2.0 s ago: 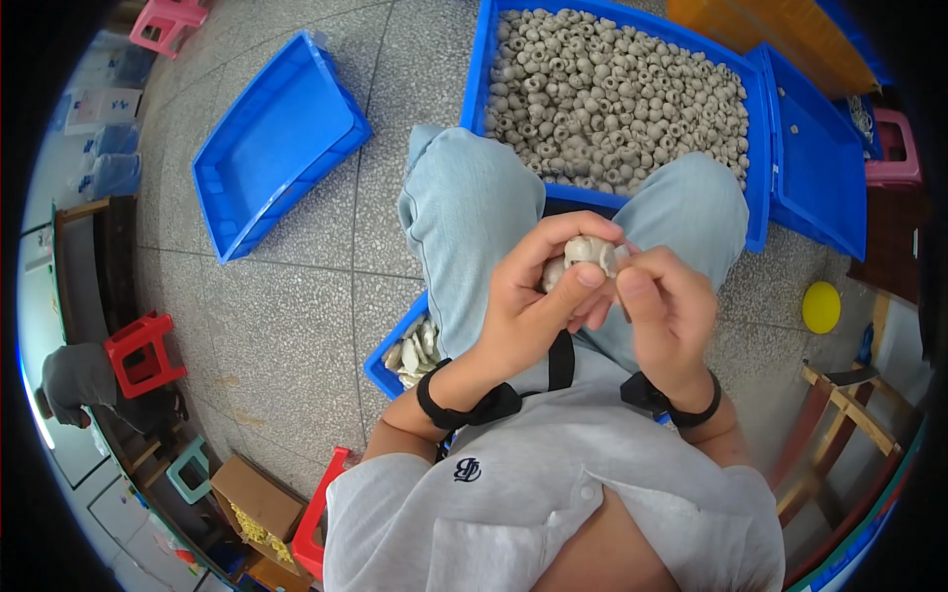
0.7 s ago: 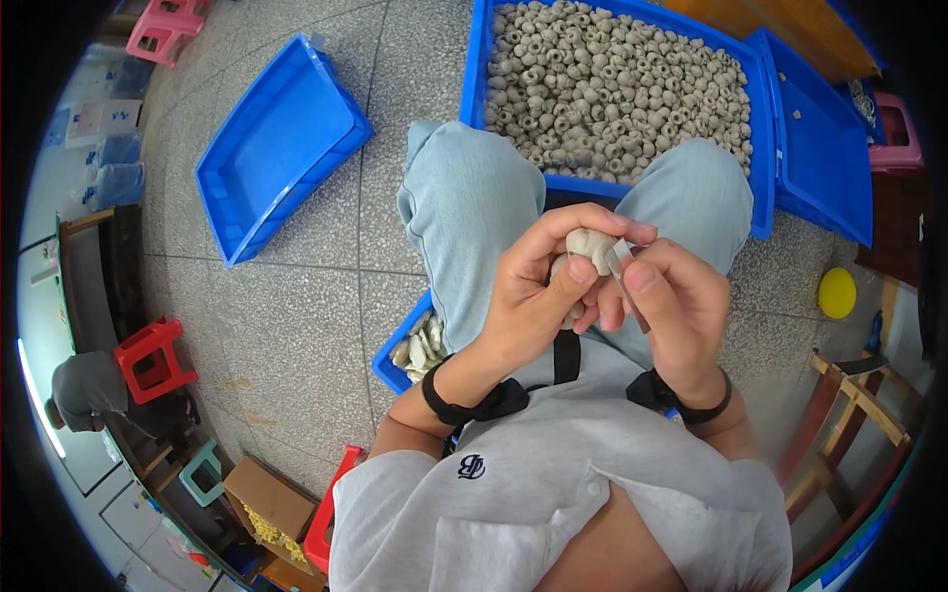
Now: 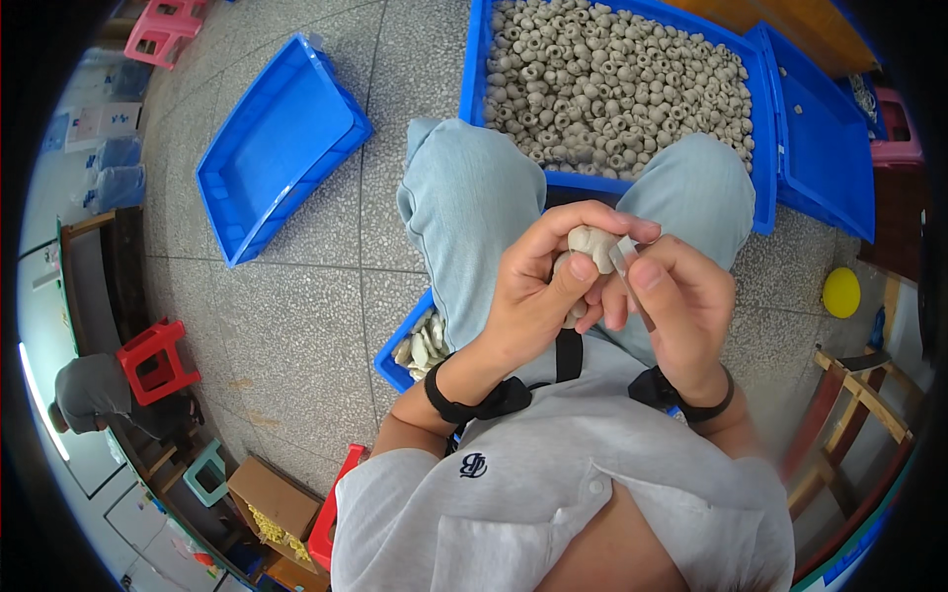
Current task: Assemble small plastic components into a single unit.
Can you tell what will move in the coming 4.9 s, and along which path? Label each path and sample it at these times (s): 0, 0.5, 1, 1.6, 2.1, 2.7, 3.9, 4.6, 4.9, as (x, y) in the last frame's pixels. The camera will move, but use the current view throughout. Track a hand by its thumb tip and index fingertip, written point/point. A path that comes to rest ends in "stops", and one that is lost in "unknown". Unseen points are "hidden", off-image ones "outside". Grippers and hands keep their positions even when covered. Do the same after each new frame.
small metal blade: (628, 269) (623, 267) (625, 266) (621, 265) (677, 256) (736, 200) (668, 267) (657, 262) (654, 262)
gray plastic figurine: (592, 244) (593, 243) (592, 241) (593, 241) (598, 235) (609, 193) (632, 256) (617, 260) (613, 256)
gray plastic figurine: (560, 265) hidden hidden hidden (592, 272) (606, 216) hidden hidden hidden
gray plastic figurine: (575, 311) (575, 310) (577, 309) (577, 309) (580, 307) (603, 245) hidden hidden hidden
left hand: (580, 262)/(618, 221) (582, 261)/(618, 220) (575, 259)/(612, 219) (581, 258)/(612, 219) (569, 227)/(623, 222) (607, 153)/(624, 191) (656, 274)/(662, 242) (642, 277)/(638, 236) (637, 272)/(638, 238)
right hand: (644, 271)/(623, 292) (632, 270)/(616, 293) (638, 268)/(618, 291) (633, 270)/(618, 289) (693, 258)/(665, 280) (747, 195)/(732, 226) (673, 277)/(662, 284) (657, 274)/(651, 281) (655, 273)/(649, 280)

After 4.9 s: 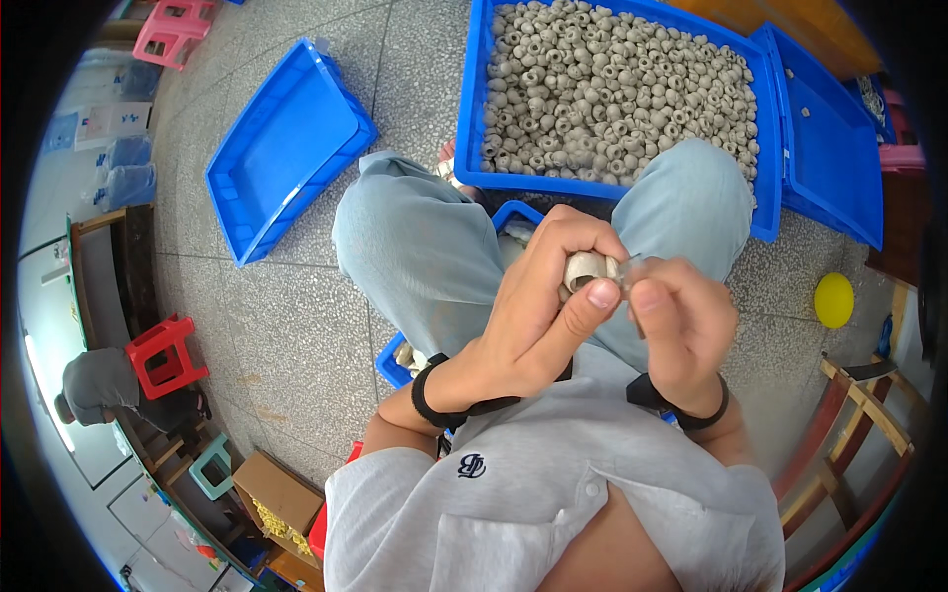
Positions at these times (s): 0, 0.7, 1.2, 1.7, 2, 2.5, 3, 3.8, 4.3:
small metal blade: (633, 277) (667, 266) (651, 315) (631, 326) (625, 324) (624, 321) (630, 322) (628, 320) (620, 305)
gray plastic figurine: (590, 271) (599, 256) (614, 307) (601, 317) (597, 318) (597, 313) (597, 314) (596, 312) (595, 299)
left hand: (612, 288)/(616, 252) (606, 251)/(621, 249) (644, 333)/(639, 293) (617, 347)/(615, 310) (610, 347)/(611, 308) (615, 341)/(610, 303) (614, 350)/(610, 306) (619, 348)/(612, 301) (618, 329)/(608, 287)
right hand: (633, 288)/(628, 295) (672, 272)/(661, 286) (665, 322)/(676, 327) (646, 335)/(660, 335) (639, 334)/(654, 334) (637, 330)/(650, 329) (642, 330)/(655, 332) (637, 331)/(653, 330) (633, 316)/(645, 319)

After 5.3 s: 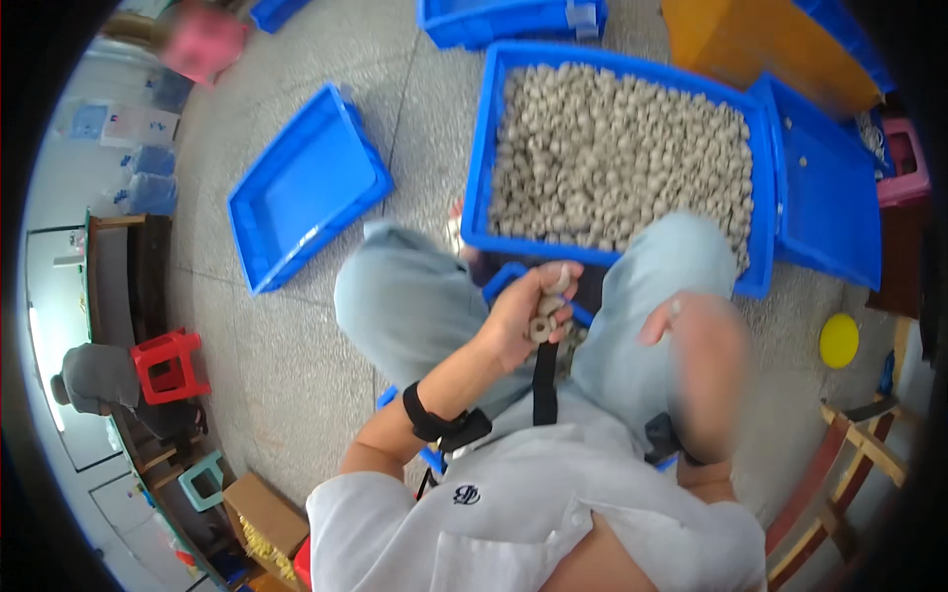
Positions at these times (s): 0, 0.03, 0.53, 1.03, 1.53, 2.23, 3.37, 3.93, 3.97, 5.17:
small metal blade: (674, 311) (675, 308) (692, 306) (636, 317) (597, 339) (598, 342) (589, 346) (595, 347) stops
gray plastic figurine: (550, 305) (549, 300) (560, 127) (598, 303) (561, 322) (562, 331) (559, 336) stops
gray plastic figurine: (542, 330) (542, 325) (554, 171) hidden hidden hidden hidden hidden hidden hidden
left hand: (558, 271)/(578, 279) (556, 268)/(575, 274) (567, 124)/(563, 99) (591, 325)/(606, 271) (559, 338)/(583, 301) (548, 344)/(589, 309) (559, 350)/(589, 316) stops
right hand: (682, 316)/(668, 339) (685, 314)/(670, 337) (699, 313)/(681, 336) (648, 317)/(627, 335) (608, 347)/(598, 364) (603, 350)/(592, 371) (592, 357)/(584, 374) (595, 359)/(587, 373) (595, 360)/(587, 373) (602, 358)/(594, 371)

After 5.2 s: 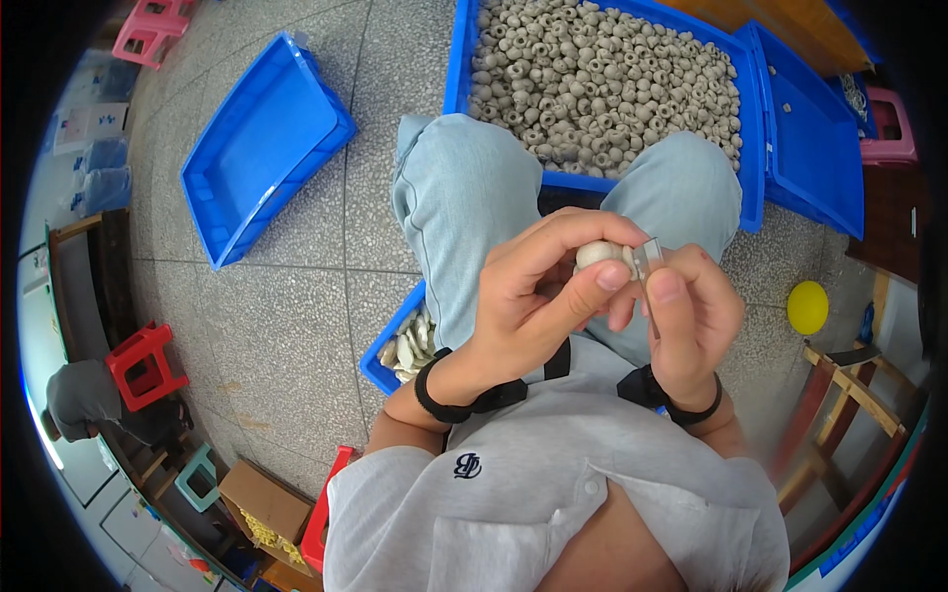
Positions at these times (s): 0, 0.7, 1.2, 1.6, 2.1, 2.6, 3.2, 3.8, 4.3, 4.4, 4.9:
small metal blade: (649, 268) (652, 257) (644, 276) (634, 279) (629, 278) (625, 277) (680, 271) (707, 242) (722, 225) (709, 231) (639, 265)
gray plastic figurine: (606, 259) (605, 249) (600, 252) (607, 254) (606, 256) (605, 256) (600, 230) outside hidden hidden hidden
gray plastic figurine: hidden hidden (564, 316) (568, 317) (569, 319) (570, 320) (566, 295) outside (650, 184) (639, 204) (608, 260)
left hand: (617, 273)/(631, 235) (615, 262)/(638, 226) (592, 260)/(627, 226) (587, 265)/(633, 215) (582, 267)/(632, 222) (585, 269)/(636, 223) (571, 205)/(619, 190) outside (663, 194)/(665, 163) (652, 217)/(656, 181) (614, 281)/(632, 233)
right hand: (659, 278)/(644, 296) (665, 269)/(645, 294) (656, 281)/(641, 307) (651, 282)/(630, 310) (646, 284)/(623, 309) (639, 291)/(615, 304) (688, 279)/(664, 297) (755, 210)/(741, 236) (732, 234)/(716, 260) (717, 239)/(701, 262) (652, 264)/(632, 290)

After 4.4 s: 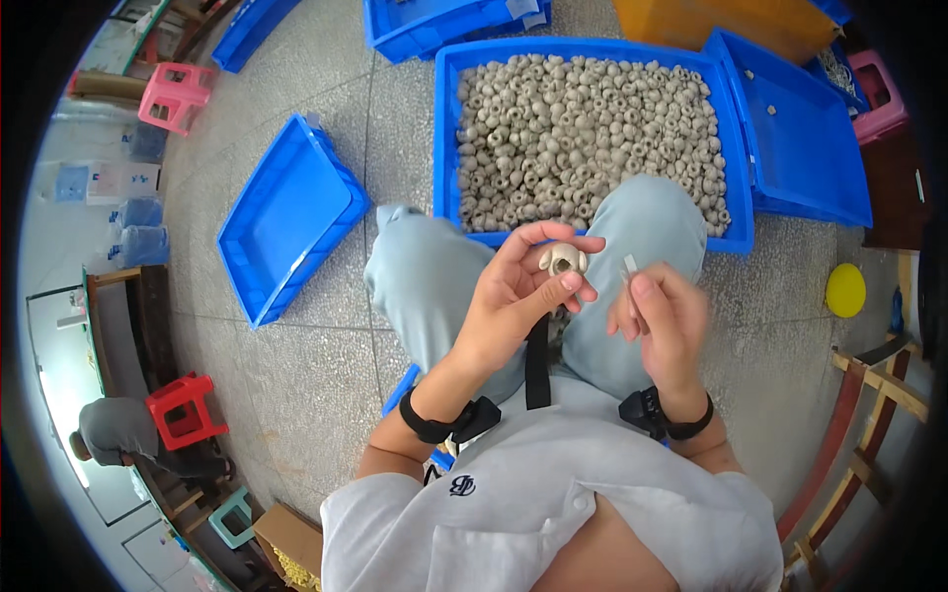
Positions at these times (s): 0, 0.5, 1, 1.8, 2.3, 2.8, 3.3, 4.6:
small metal blade: (633, 274) (552, 318) (549, 335) (542, 338) (538, 335) (538, 337) stops
gray plastic figurine: (563, 262) (523, 317) (518, 334) stops
left hand: (573, 272)/(581, 238) (531, 334)/(537, 293) (523, 361)/(533, 299) (534, 362)/(539, 303) (531, 365)/(538, 301) (533, 354)/(542, 297) (528, 351)/(543, 300) (529, 353)/(540, 309)
right hand: (639, 281)/(629, 304) (559, 316)/(552, 339) (558, 338)/(554, 358) (555, 344)/(546, 365) (548, 347)/(538, 365) (542, 349)/(542, 363) (551, 341)/(547, 361) (545, 344)/(539, 354)

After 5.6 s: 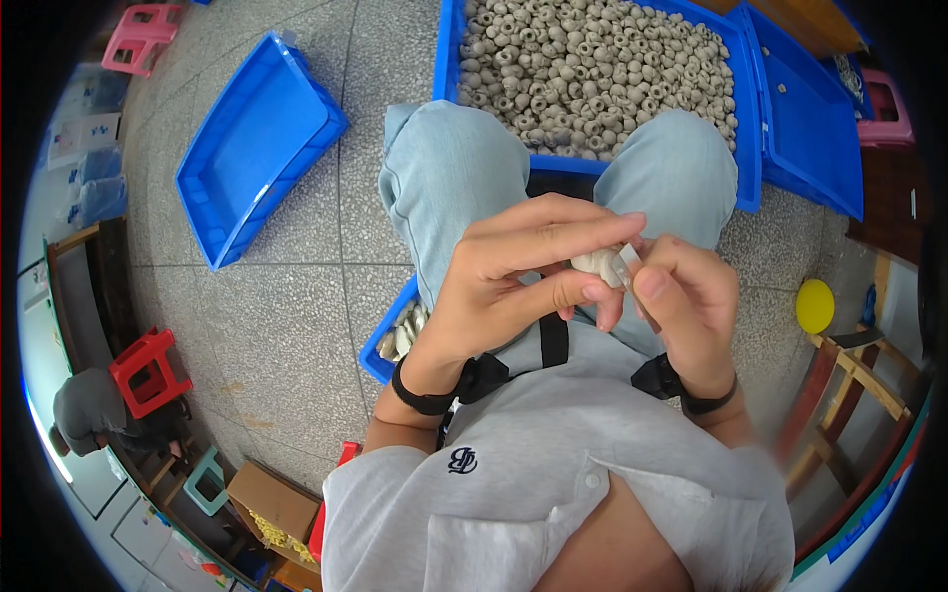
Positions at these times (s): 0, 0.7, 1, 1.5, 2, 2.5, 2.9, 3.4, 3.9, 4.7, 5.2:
small metal blade: (633, 268) (630, 264) (625, 265) (625, 264) (612, 264) (632, 273) (625, 272) (683, 196) (698, 192) (665, 174) (662, 155)
gray plastic figurine: (600, 265) (599, 263) (599, 264) (598, 264) (591, 258) (603, 266) (608, 263) (531, 205) hidden hidden hidden
left hand: (605, 289)/(625, 225) (604, 288)/(623, 224) (604, 287)/(624, 224) (603, 287)/(622, 223) (599, 277)/(615, 224) (602, 289)/(621, 225) (605, 280)/(629, 227) (526, 170)/(536, 172) (573, 87)/(547, 55) (589, 143)/(582, 130) (551, 93)/(550, 106)
right hand: (649, 280)/(624, 299) (647, 277)/(625, 299) (635, 283)/(620, 297) (634, 279)/(619, 293) (626, 278)/(618, 298) (652, 282)/(620, 300) (643, 287)/(631, 310) (698, 202)/(690, 235) (709, 202)/(701, 225) (677, 187)/(666, 208) (672, 165)/(663, 194)

